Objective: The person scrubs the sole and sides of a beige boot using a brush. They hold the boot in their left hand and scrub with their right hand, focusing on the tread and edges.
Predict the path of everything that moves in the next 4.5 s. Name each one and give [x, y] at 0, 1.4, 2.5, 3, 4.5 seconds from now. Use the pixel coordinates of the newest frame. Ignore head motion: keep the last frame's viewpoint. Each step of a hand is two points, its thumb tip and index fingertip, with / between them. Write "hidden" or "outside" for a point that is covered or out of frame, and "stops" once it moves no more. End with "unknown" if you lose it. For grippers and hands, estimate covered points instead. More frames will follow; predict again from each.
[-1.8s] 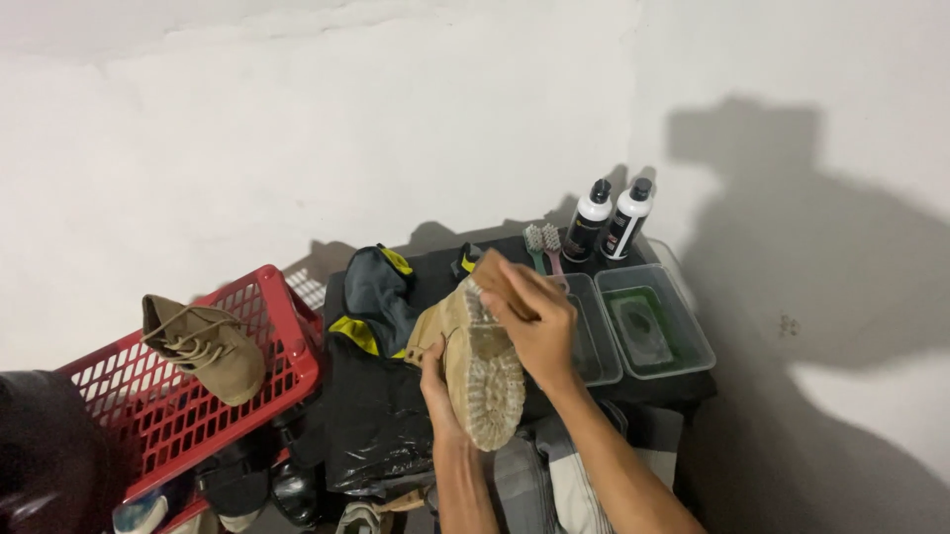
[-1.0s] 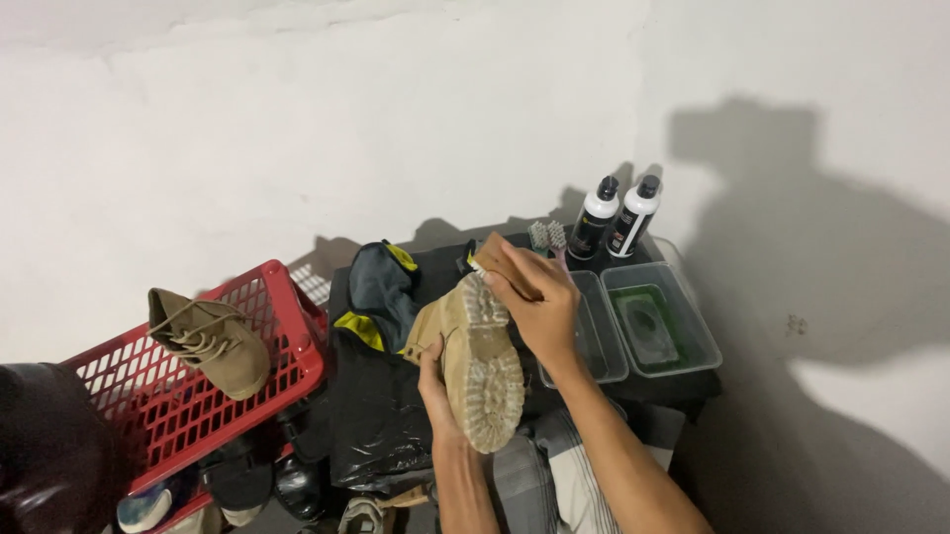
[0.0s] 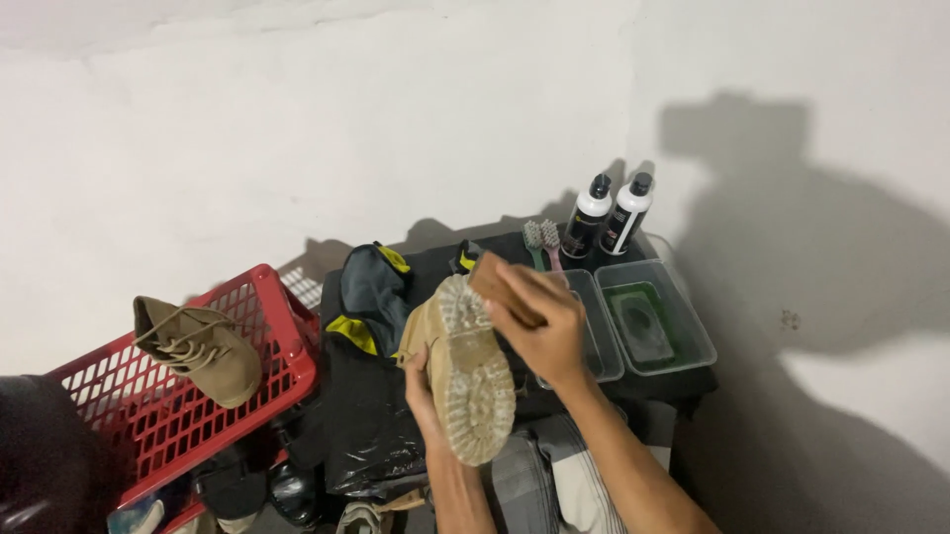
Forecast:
beige boot: [466, 368] [460, 365] [418, 362] [440, 355] [405, 358]
wooden scrub brush: [503, 289] [480, 321] [460, 352] [471, 356] [458, 371]
left hand: [427, 346]/[450, 333] [424, 341]/[452, 321] [388, 350]/[406, 326] [406, 341]/[431, 325] [378, 353]/[397, 337]
right hand: [492, 304]/[506, 266] [467, 342]/[474, 304] [450, 368]/[442, 342] [461, 382]/[458, 338] [448, 397]/[443, 353]

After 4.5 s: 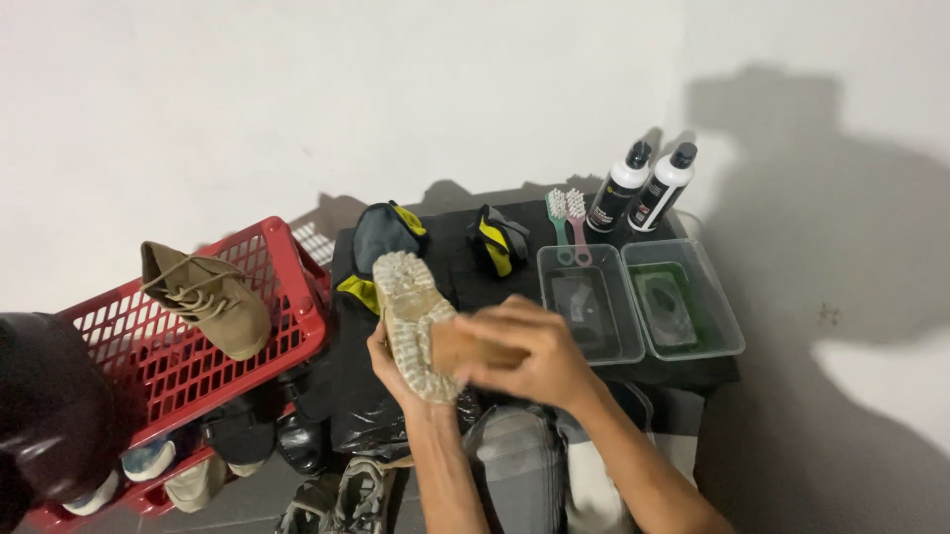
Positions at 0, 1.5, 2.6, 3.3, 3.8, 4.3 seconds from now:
beige boot: [416, 326] [444, 316] [423, 321] [402, 327] [431, 320] [398, 351]
wooden scrub brush: [472, 347] [509, 300] [501, 351] [482, 383] [494, 257] [448, 333]
left hand: [388, 320]/[407, 304] [451, 278]/[433, 314] [423, 299]/[436, 342] [364, 325]/[380, 305] [441, 333]/[456, 319] [419, 330]/[434, 324]
right hand: [461, 373]/[457, 327] [492, 314]/[496, 278] [494, 371]/[478, 337] [468, 408]/[456, 362] [488, 245]/[499, 227] [437, 361]/[437, 305]

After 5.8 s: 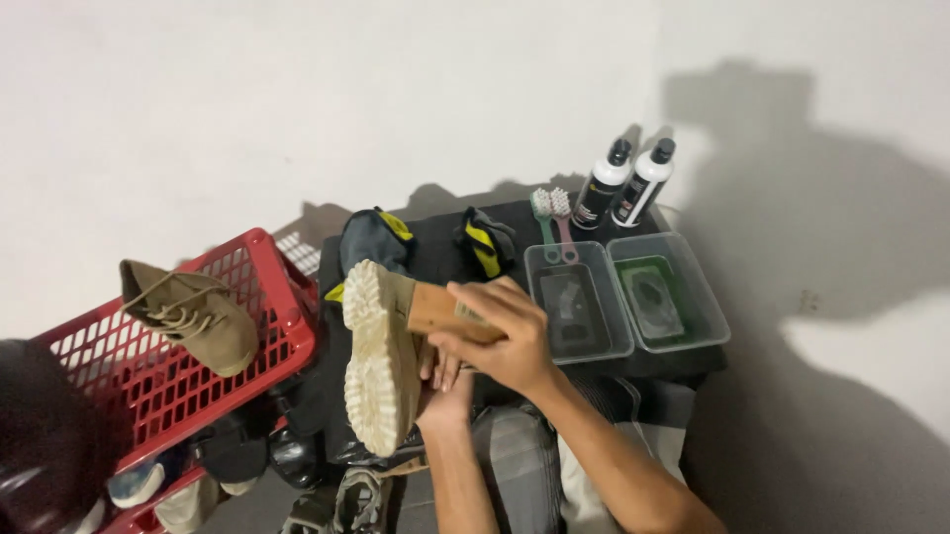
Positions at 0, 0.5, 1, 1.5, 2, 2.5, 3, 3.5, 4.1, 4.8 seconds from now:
beige boot: [382, 353] [413, 340] [406, 310] [399, 311] [399, 323] [412, 319] [458, 348] [447, 357] [452, 348] [426, 331]
wooden scrub brush: [453, 313] [488, 265] [479, 316] [496, 296] [485, 311] [507, 278] [513, 282] [492, 314] [509, 278] [482, 307]
left hand: [388, 374]/[402, 379] [424, 338]/[435, 346] [396, 330]/[424, 304] [374, 342]/[401, 323] [374, 341]/[410, 335] [370, 333]/[396, 334] [385, 320]/[410, 313] [408, 322]/[429, 305] [408, 331]/[428, 308] [387, 323]/[399, 308]
right hand: [432, 334]/[444, 288] [479, 271]/[492, 234] [462, 333]/[483, 284] [478, 308]/[509, 261] [466, 326]/[501, 278] [492, 286]/[522, 248] [494, 292]/[506, 263] [460, 337]/[493, 266] [489, 291]/[509, 249] [468, 313]/[480, 272]

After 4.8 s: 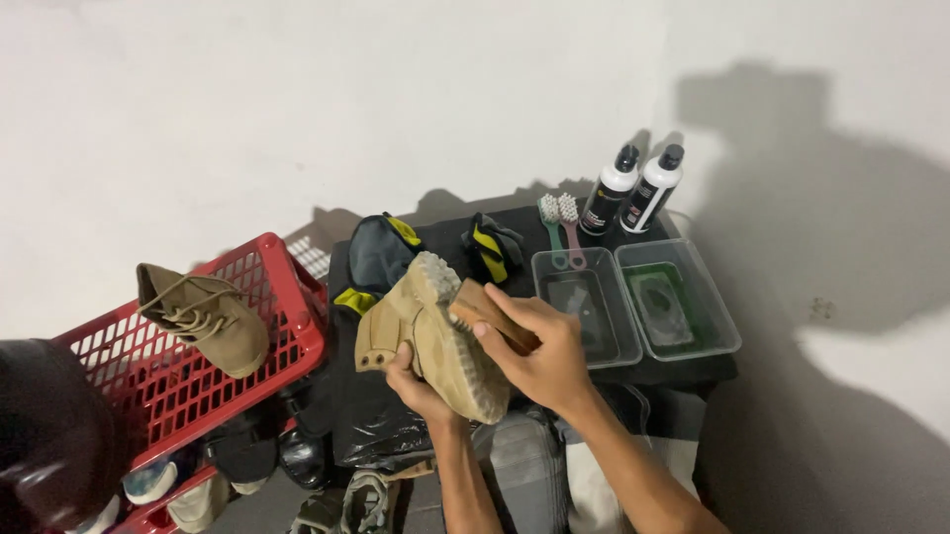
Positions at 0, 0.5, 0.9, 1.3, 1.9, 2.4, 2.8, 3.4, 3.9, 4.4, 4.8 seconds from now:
beige boot: [433, 338] [437, 331] [440, 327] [469, 339] [447, 338] [447, 337] [463, 345] [449, 382] [438, 378] [418, 372] [429, 340]
wooden scrub brush: [490, 316] [498, 305] [498, 303] [502, 267] [513, 322] [534, 333] [553, 295] [562, 326] [519, 337] [497, 411] [489, 385]
left hand: [395, 331]/[407, 315] [426, 322]/[432, 325] [430, 331]/[440, 368] [459, 335]/[460, 381] [436, 334]/[441, 378] [410, 328]/[425, 329] [467, 342]/[477, 358] [460, 375]/[472, 395] [471, 373]/[475, 393] [453, 363]/[462, 364] [400, 356]/[427, 338]
right hand: [475, 321]/[488, 281] [494, 309]/[495, 293] [492, 300]/[489, 285] [489, 282]/[488, 252] [505, 340]/[494, 310] [527, 353]/[519, 318] [551, 304]/[558, 265] [561, 344]/[570, 297] [491, 377]/[512, 309] [480, 448]/[482, 382] [473, 405]/[501, 341]

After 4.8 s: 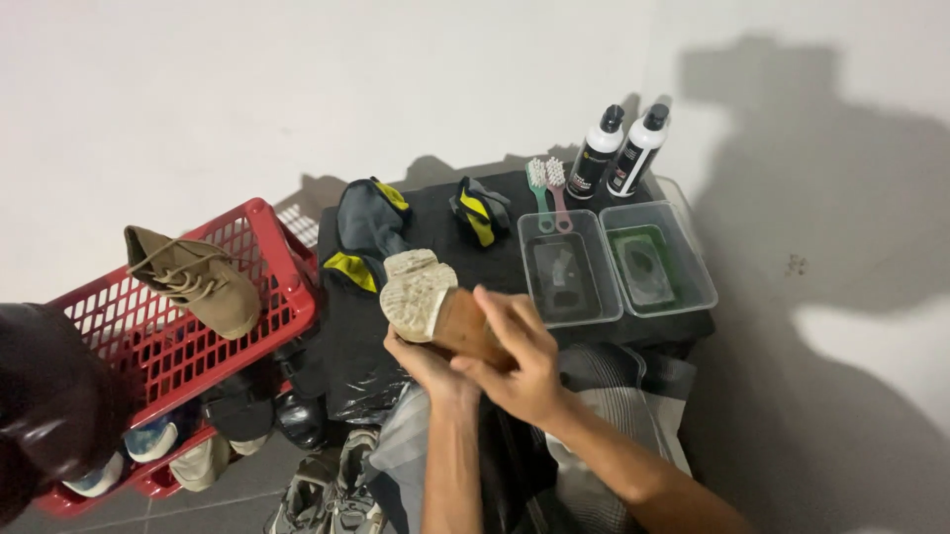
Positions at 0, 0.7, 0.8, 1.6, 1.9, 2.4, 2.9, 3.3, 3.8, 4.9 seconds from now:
beige boot: [417, 294] [377, 301] [377, 295] [413, 288] [422, 292] [396, 312] [427, 328] [433, 336] [444, 327] [416, 308]
wooden scrub brush: [472, 328] [491, 285] [488, 279] [482, 255] [456, 220] [445, 278] [441, 277] [462, 261] [468, 236] [462, 268]
left hand: [389, 308]/[416, 293] [395, 301]/[454, 331] [404, 287]/[451, 329] [432, 303]/[431, 297] [442, 305]/[418, 281] [359, 309]/[378, 311] [389, 295]/[404, 282] [402, 303]/[417, 299] [413, 291]/[425, 290] [379, 300]/[393, 282]
right hand: [458, 348]/[483, 286] [473, 298]/[494, 255] [471, 292]/[489, 251] [472, 266]/[484, 225] [449, 231]/[461, 192] [433, 293]/[434, 254] [434, 300]/[430, 256] [453, 285]/[457, 244] [459, 252]/[472, 215] [449, 278]/[452, 240]

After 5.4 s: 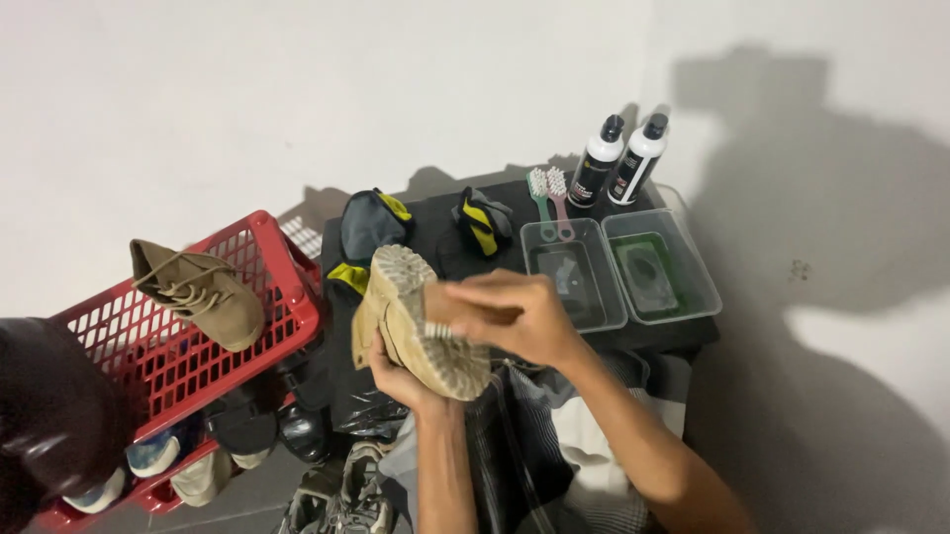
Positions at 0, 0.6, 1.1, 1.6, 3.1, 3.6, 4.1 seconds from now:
beige boot: [416, 323] [401, 324] [426, 324] [459, 324] [455, 297] stops
wooden scrub brush: [465, 310] [445, 350] [469, 323] [503, 283] [488, 219] [483, 231] [484, 240]
left hand: [379, 321]/[393, 297] [378, 327]/[385, 308] [387, 311]/[399, 296] [434, 301]/[445, 288] [421, 268]/[444, 263] [425, 264]/[446, 260] [429, 264]/[447, 258]
right hand: [455, 326]/[448, 291] [436, 376]/[434, 336] [454, 358]/[463, 300] [486, 298]/[503, 251] [478, 220]/[486, 186] [469, 240]/[474, 206] [466, 246]/[472, 211]

